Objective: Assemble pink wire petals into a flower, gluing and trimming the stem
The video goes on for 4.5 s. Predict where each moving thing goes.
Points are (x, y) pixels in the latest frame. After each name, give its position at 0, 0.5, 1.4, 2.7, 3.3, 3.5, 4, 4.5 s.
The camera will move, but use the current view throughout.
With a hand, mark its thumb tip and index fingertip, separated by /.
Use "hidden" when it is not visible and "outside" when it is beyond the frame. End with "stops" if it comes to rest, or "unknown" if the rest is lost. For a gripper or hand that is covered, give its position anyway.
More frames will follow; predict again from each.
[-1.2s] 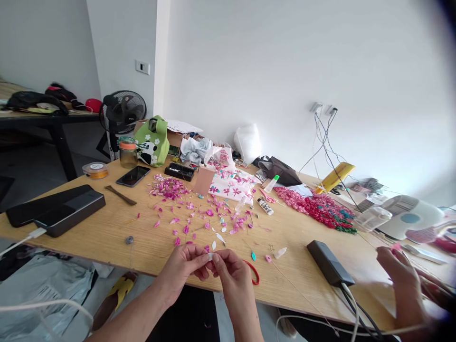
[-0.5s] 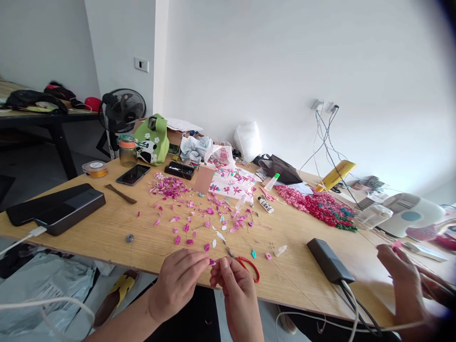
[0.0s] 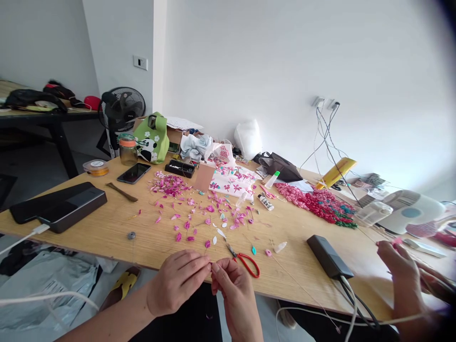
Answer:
pink petal on a thin wire stem: (212, 261) (212, 263) (206, 278) (204, 273) (205, 270) (206, 270) (208, 270) (203, 269)
left hand: (202, 275)/(214, 270) (197, 251)/(205, 249) (208, 272)/(207, 285) (204, 267)/(202, 279) (195, 248)/(207, 272) (197, 249)/(209, 272) (210, 267)/(209, 278) (207, 267)/(202, 276)
right hand: (214, 261)/(213, 273) (217, 259)/(215, 269) (208, 274)/(208, 283) (207, 266)/(205, 278) (211, 265)/(209, 277) (211, 264)/(211, 276) (212, 265)/(212, 279) (212, 264)/(206, 277)

